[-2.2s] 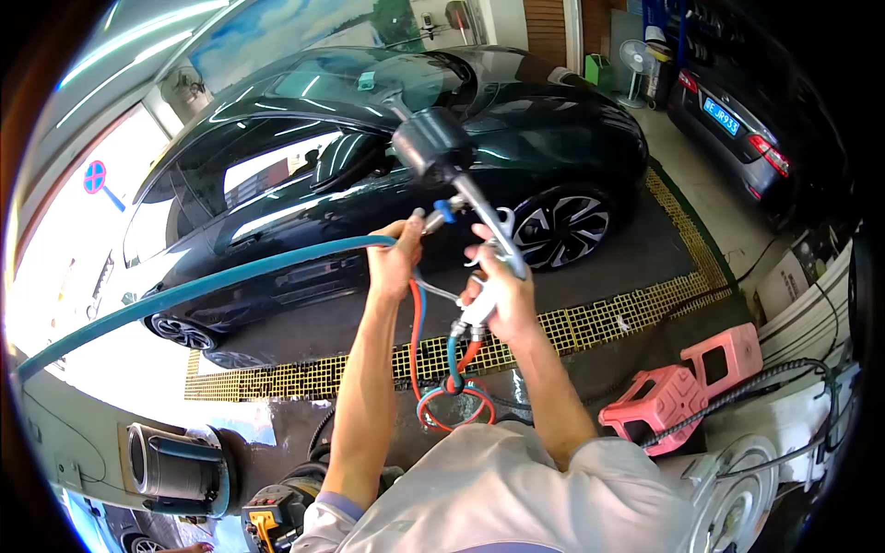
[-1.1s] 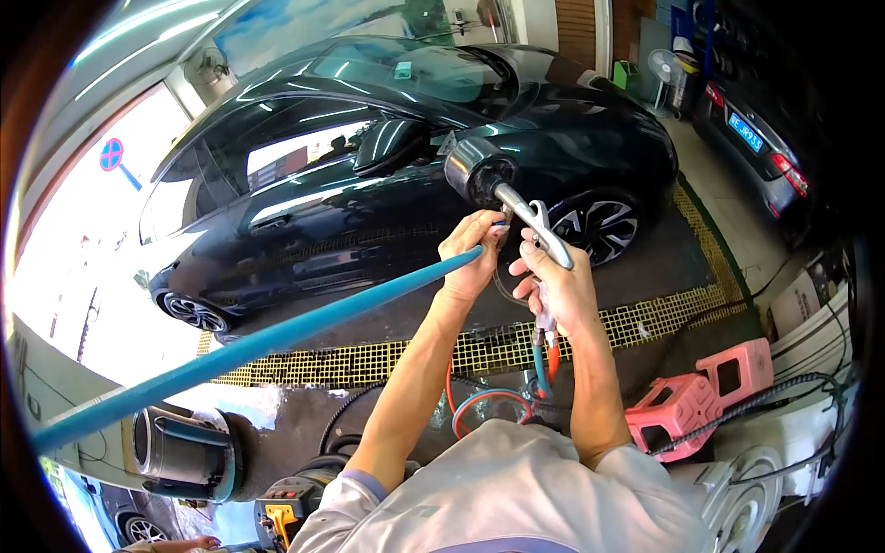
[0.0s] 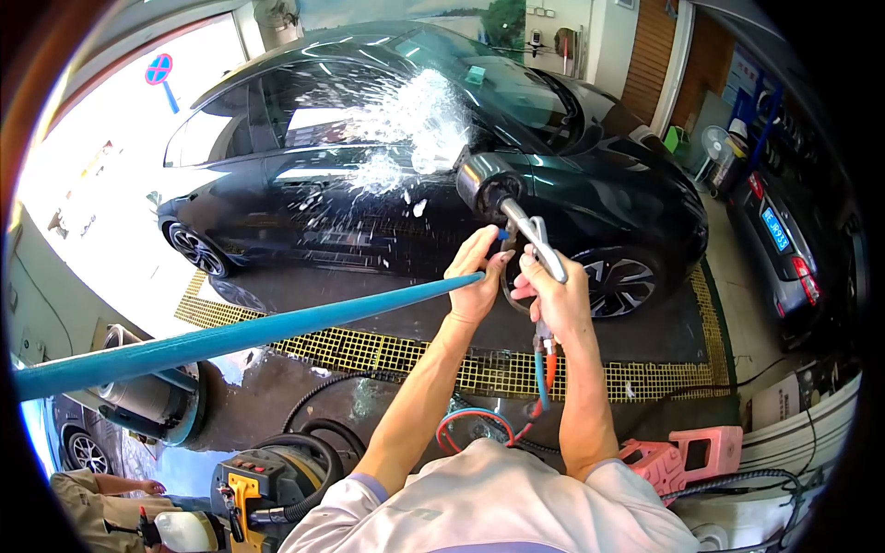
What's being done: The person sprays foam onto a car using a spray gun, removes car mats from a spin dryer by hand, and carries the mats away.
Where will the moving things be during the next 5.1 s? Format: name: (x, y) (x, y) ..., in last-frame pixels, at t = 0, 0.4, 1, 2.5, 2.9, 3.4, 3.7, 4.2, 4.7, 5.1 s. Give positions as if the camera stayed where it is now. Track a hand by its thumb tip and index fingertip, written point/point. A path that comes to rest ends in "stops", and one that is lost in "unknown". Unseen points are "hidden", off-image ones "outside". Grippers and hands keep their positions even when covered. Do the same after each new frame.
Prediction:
foam spray gun with black cylinder head: (512, 212) (442, 113) (552, 286) (737, 147) (763, 214) (756, 250) (747, 277) (759, 260) (762, 257) (778, 209)
blue and orange twin hose: (408, 294) (376, 313) (455, 356) (649, 222) (690, 245) (750, 260) (754, 245) (761, 227) (790, 233) (790, 227)
left hand: (502, 254)/(498, 234) (423, 272)/(432, 285) (484, 320)/(493, 334) (661, 203)/(664, 212) (697, 233)/(698, 242) (753, 252)/(753, 263) (750, 238)/(753, 250) (758, 219)/(761, 228) (797, 228)/(795, 231) (794, 217)/(795, 223)
right hand: (527, 256)/(523, 253) (462, 153)/(463, 167) (567, 318)/(569, 325) (751, 169)/(750, 175) (767, 227)/(767, 233) (773, 271)/(770, 266) (760, 291)/(757, 290) (766, 274)/(765, 271) (771, 266)/(769, 266) (785, 221)/(783, 220)

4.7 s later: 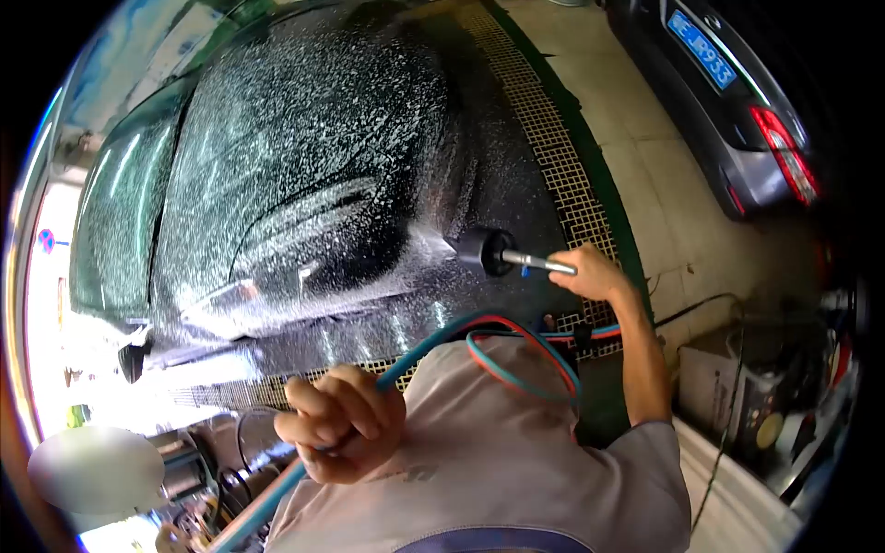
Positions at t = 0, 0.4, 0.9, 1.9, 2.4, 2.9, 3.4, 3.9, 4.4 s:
foam spray gun with black cylinder head: (509, 256) (572, 49) (587, 27) outside outside outside outside outside outside
blue and orange twin hose: (398, 369) (528, 228) (482, 142) (588, 155) (557, 73) outside outside outside outside
left hand: (300, 460)/(330, 438) (363, 309)/(444, 300) (333, 166)/(361, 152) (528, 126)/(538, 122) outside outside outside outside outside
right hand: (555, 276)/(553, 270) (634, 87)/(628, 79) (624, 43)/(618, 40) outside outside outside outside outside outside

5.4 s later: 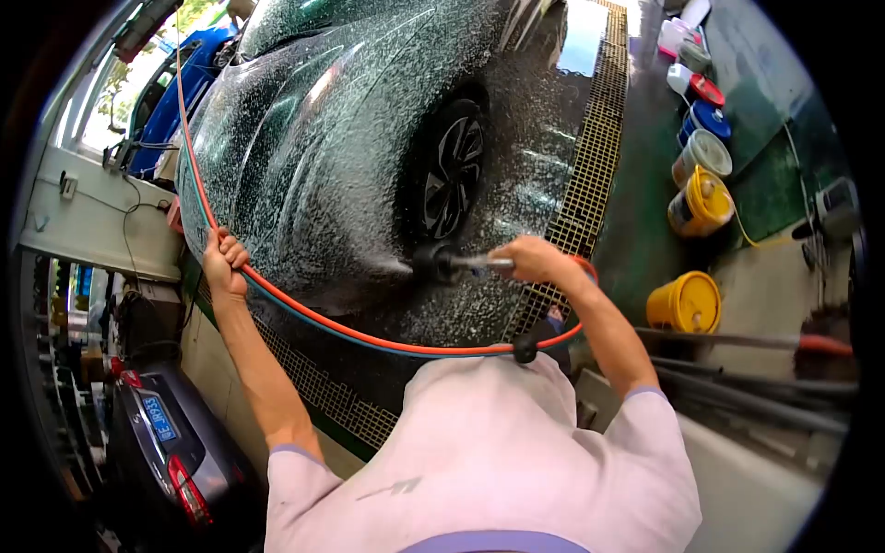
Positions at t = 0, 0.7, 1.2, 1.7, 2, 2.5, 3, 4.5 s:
foam spray gun with black cylinder head: (456, 263) (553, 182) (499, 17) outside outside outside outside outside
blue and orange twin hose: (297, 311) (384, 222) (422, 76) (450, 34) (504, 24) (561, 5) outside outside
left hand: (206, 232)/(220, 227) (283, 119)/(303, 122) (333, 33)/(356, 38) (369, 6)/(391, 11) outside outside outside outside
right hand: (507, 269)/(493, 263) (573, 197)/(570, 193) (549, 27)/(540, 21) outside outside outside outside outside/(613, 3)

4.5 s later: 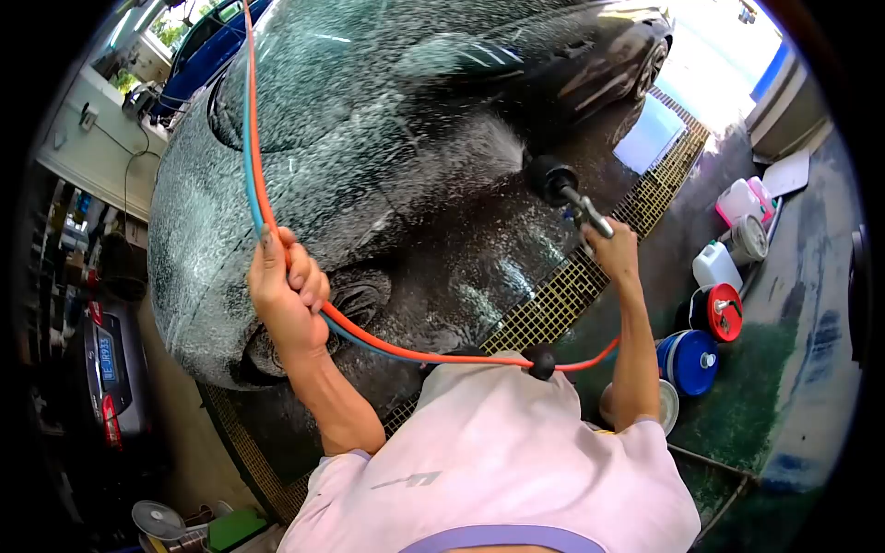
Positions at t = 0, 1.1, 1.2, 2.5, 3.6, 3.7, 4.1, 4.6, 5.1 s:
foam spray gun with black cylinder head: (568, 194) (613, 130) (634, 98) hidden (732, 6) (729, 20) (715, 49) (701, 101) (702, 89)
blue and orange twin hose: (339, 324) (673, 70) (678, 68) (717, 42) (713, 49) (712, 56) (722, 79) (776, 125) (766, 95)
left hand: (263, 235)/(292, 232) outside outside (701, 8)/(695, 12) (699, 12)/(700, 16) (697, 14)/(699, 18) (703, 21)/(706, 31) (781, 132)/(781, 140) (771, 99)/(769, 109)
right hand: (586, 228)/(591, 232) (640, 148)/(632, 143) (661, 121)/(652, 115) unknown

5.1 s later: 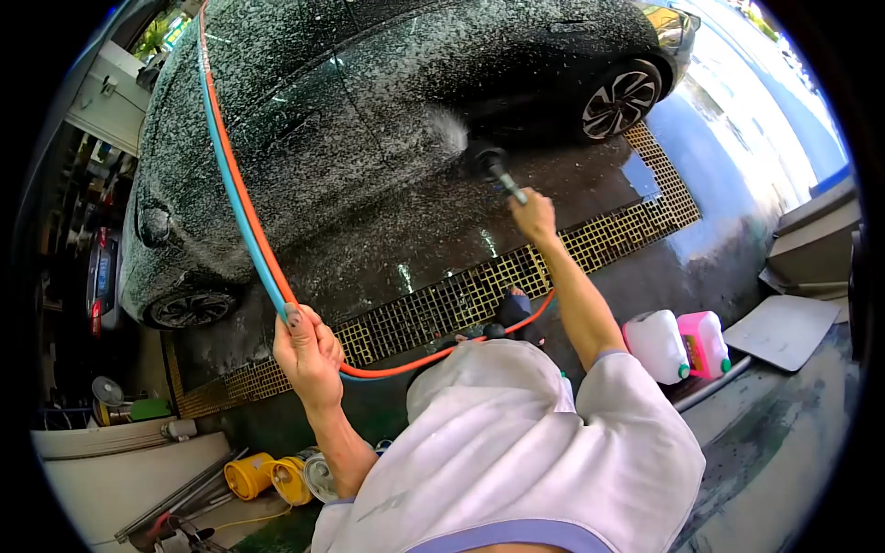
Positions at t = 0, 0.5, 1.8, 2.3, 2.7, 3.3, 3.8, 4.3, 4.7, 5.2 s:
foam spray gun with black cylinder head: (496, 169) (560, 154) (251, 217) (623, 106) (682, 116) (632, 113) (712, 109) (718, 120) (761, 40) hidden
blue and orange twin hose: (281, 294) (358, 220) (327, 226) (523, 259) (666, 155) (697, 66) (708, 68) (705, 68) (718, 44) (728, 35)
left hand: (288, 311)/(316, 324) (382, 245)/(388, 246) (349, 254)/(363, 250) (444, 157)/(469, 171) (634, 43)/(635, 64) (673, 17)/(672, 28) (694, 11)/(696, 19) outside/(689, 4) outside/(705, 1) outside/(720, 3)
right hand: (512, 198)/(519, 199) (559, 171)/(567, 173) (322, 220)/(317, 208) (646, 143)/(645, 143) (689, 143)/(690, 146) (655, 134)/(649, 128) (718, 125)/(718, 128) (728, 134)/(726, 134) (774, 63)/(772, 61) unknown

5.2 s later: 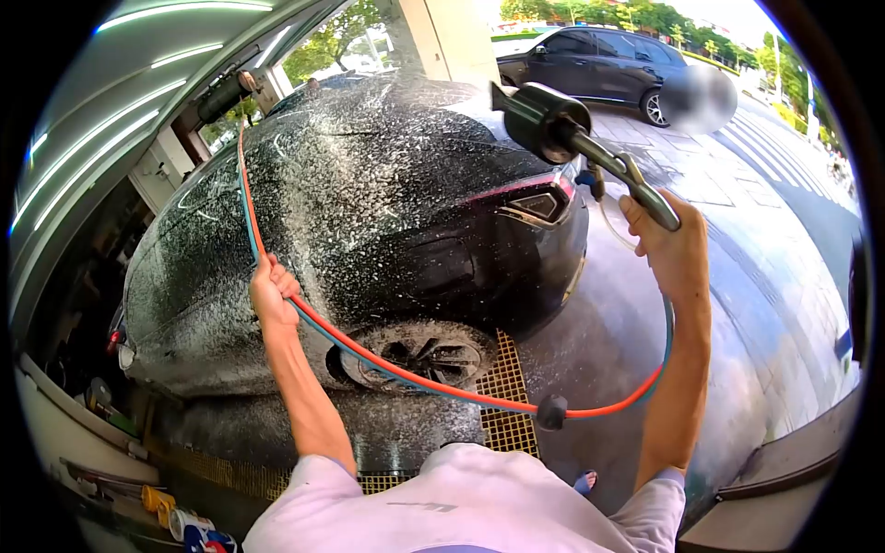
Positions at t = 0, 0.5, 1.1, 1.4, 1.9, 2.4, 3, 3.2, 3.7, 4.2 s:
foam spray gun with black cylinder head: (575, 141) (697, 202) (678, 182) (676, 211) (695, 232) (657, 230) (639, 218) (662, 206) (678, 178) (658, 186)
blue and orange twin hose: (318, 322) (450, 252) (506, 239) (565, 275) (600, 251) (616, 181) (646, 188) (656, 165) (666, 118) (663, 92)
left hand: (258, 253)/(272, 257) (392, 125)/(406, 136) (454, 133)/(462, 141) (509, 154)/(519, 168) (548, 113)/(557, 125) (582, 83)/(588, 91) (590, 71)/(593, 80) (611, 60)/(614, 69) (642, 41)/(641, 47) (643, 50)/(642, 57)
right hand: (625, 201)/(630, 214) (726, 246)/(721, 250) (704, 213)/(702, 211) (702, 241)/(699, 235) (719, 260)/(714, 251) (669, 246)/(668, 249) (667, 242)/(661, 235) (683, 227)/(677, 222) (695, 194)/(693, 195) (673, 190)/(673, 192)

